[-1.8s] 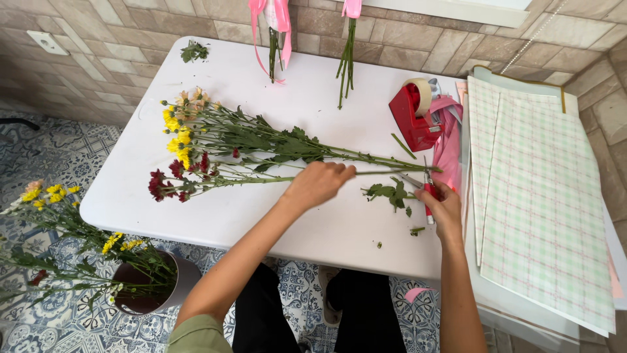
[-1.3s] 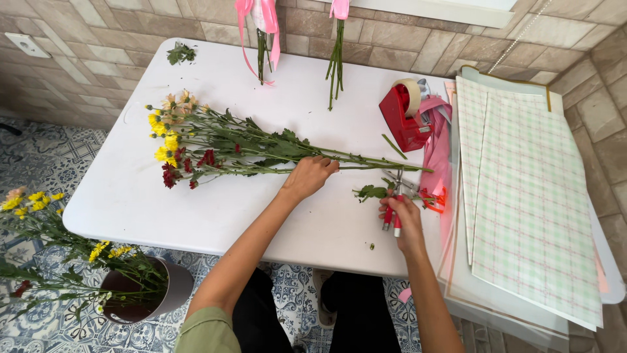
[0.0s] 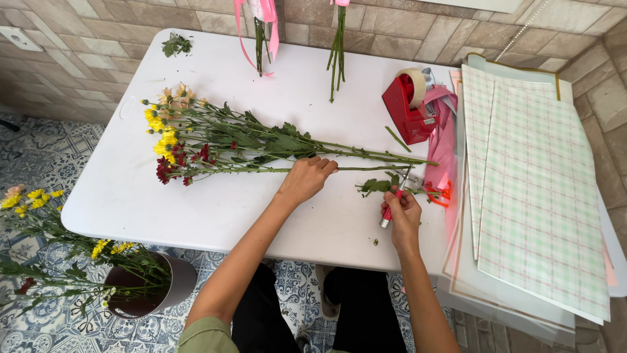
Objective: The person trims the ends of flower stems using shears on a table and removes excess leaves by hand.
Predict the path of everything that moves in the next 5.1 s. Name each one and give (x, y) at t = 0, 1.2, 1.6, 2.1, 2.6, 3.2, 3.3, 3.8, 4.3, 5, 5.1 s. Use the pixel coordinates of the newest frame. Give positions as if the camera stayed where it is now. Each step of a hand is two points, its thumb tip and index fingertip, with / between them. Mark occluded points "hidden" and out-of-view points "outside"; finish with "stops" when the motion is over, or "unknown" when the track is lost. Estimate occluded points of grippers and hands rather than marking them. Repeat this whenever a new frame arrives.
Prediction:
dark red chrysanthemum stem: (272, 170) (270, 167) (269, 167) (274, 142) (278, 146) (276, 150) (276, 148) hidden hidden hidden hidden
red-handled pruning shears: (394, 200) (390, 205) (392, 208) (380, 210) (365, 208) (368, 214) stops
bunch of mixed chrysanthemums: (266, 138) (266, 138) (266, 138) (266, 138) (271, 140) (269, 141) (269, 141) (270, 143) (270, 142) (279, 184) (281, 185)
left hand: (331, 167)/(331, 169) (332, 170)/(330, 173) (329, 170)/(330, 174) (348, 149)/(345, 150) (339, 150)/(339, 151) (346, 153)/(343, 150) (346, 153)/(342, 150) (346, 157)/(338, 143) (327, 154)/(328, 144) (341, 195)/(350, 190) (342, 195)/(352, 191)
right hand: (386, 193)/(392, 190) (382, 197)/(386, 197) (382, 201)/(387, 201) (370, 221)/(391, 195) (356, 224)/(372, 195) (369, 175)/(369, 161) (364, 156)/(363, 144) (357, 157)/(358, 152) (360, 155)/(359, 152) (387, 204)/(384, 198) (388, 206)/(386, 198)

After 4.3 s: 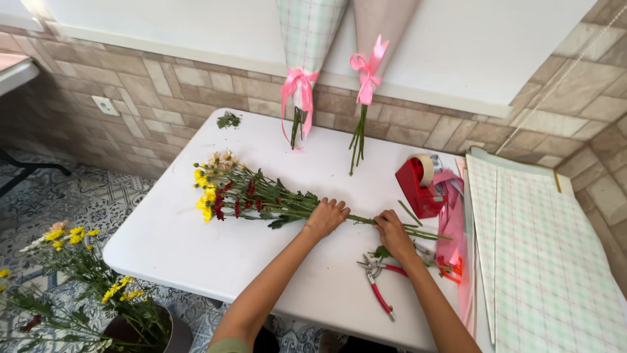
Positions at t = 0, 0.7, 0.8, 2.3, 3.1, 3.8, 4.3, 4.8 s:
bunch of mixed chrysanthemums: (294, 204) (298, 242) (300, 242) (301, 249) stops
strip of clear tape: hidden hidden hidden (436, 187) (436, 189) (440, 200) (438, 204) (438, 205)
left hand: (343, 220)/(345, 212) (354, 259)/(362, 256) (355, 260)/(364, 257) (364, 273)/(358, 259) stops
right hand: (373, 224)/(372, 221) (397, 272)/(395, 266) (399, 274)/(397, 266) (439, 193)/(445, 196) (432, 191)/(438, 195) (448, 201)/(448, 205) (452, 220)/(458, 219) (442, 221)/(443, 217)

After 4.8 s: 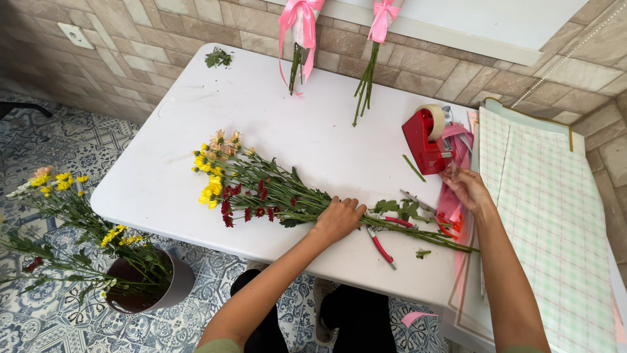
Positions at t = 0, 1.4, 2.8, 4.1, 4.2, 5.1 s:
strip of clear tape: (447, 159) (450, 166) (403, 227) (393, 217) (394, 217) (403, 217)
left hand: (362, 225)/(357, 212) (361, 225)/(358, 212) (371, 240)/(369, 203) (360, 217)/(360, 206) (361, 225)/(367, 201) (375, 215)/(372, 209)
right hand: (449, 176)/(451, 172) (450, 169)/(459, 171) (396, 239)/(401, 213) (388, 223)/(395, 207) (387, 221)/(396, 207) (401, 224)/(408, 209)

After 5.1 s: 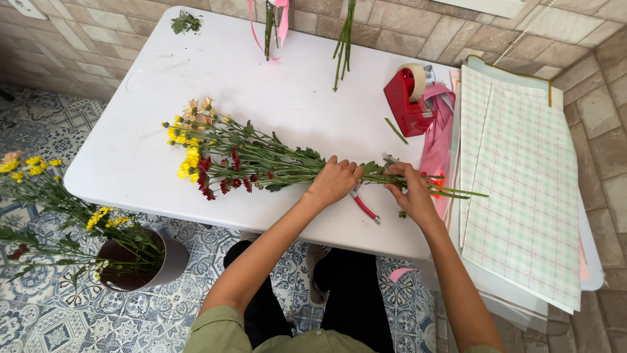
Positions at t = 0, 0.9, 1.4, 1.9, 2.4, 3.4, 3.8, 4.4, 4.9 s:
left hand: (359, 179)/(355, 173) (371, 184)/(371, 171) (374, 186)/(372, 160) (372, 183)/(383, 165) (374, 183)/(381, 172) (377, 179)/(380, 172) (377, 180)/(378, 174) (373, 180)/(380, 169) (368, 180)/(381, 172)
right hand: (384, 186)/(390, 169) (380, 181)/(381, 179) (387, 171)/(388, 179) (390, 173)/(389, 183) (387, 176)/(387, 186) (380, 191)/(381, 193) (384, 181)/(386, 194) (383, 174)/(386, 172) (382, 176)/(380, 179)

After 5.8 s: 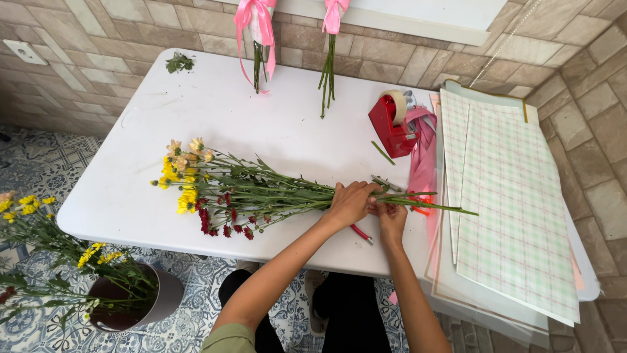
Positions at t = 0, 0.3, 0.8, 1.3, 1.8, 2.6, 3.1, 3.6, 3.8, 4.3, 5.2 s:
left hand: (374, 198)/(378, 192) (372, 199)/(375, 195) (375, 199)/(374, 196) (376, 199)/(376, 198) (374, 204)/(373, 188) (372, 203)/(368, 200) (369, 200)/(370, 200) (370, 209)/(375, 194) (341, 212)/(341, 207) (287, 206)/(285, 207) (296, 212)/(286, 204)
right hand: (377, 195)/(376, 195) (376, 194)/(379, 194) (375, 193)/(382, 189) (379, 203)/(382, 194) (378, 196)/(376, 191) (375, 196)/(375, 195) (374, 202)/(373, 201) (376, 203)/(374, 200) (375, 200)/(371, 198) (376, 208)/(373, 202) (366, 284)/(366, 266)

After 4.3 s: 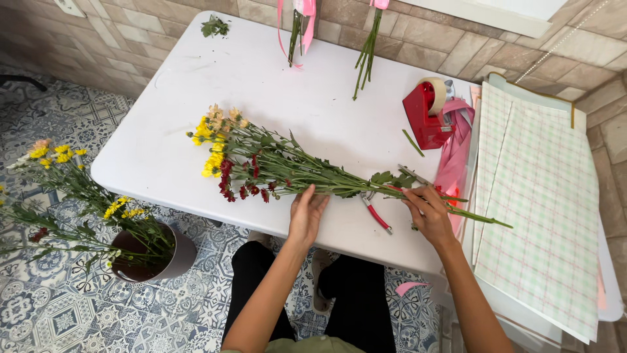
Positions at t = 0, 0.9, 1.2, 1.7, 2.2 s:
bunch of mixed chrysanthemums: (309, 174) (318, 181) (323, 186) (321, 178) (315, 170)
left hand: (314, 184)/(311, 186) (324, 191)/(313, 183) (334, 195)/(307, 188) (328, 184)/(308, 178) (318, 179)/(294, 172)
right hand: (404, 198)/(403, 192) (385, 272)/(387, 255) (381, 284)/(383, 268) (372, 269)/(374, 254) (365, 260)/(366, 245)

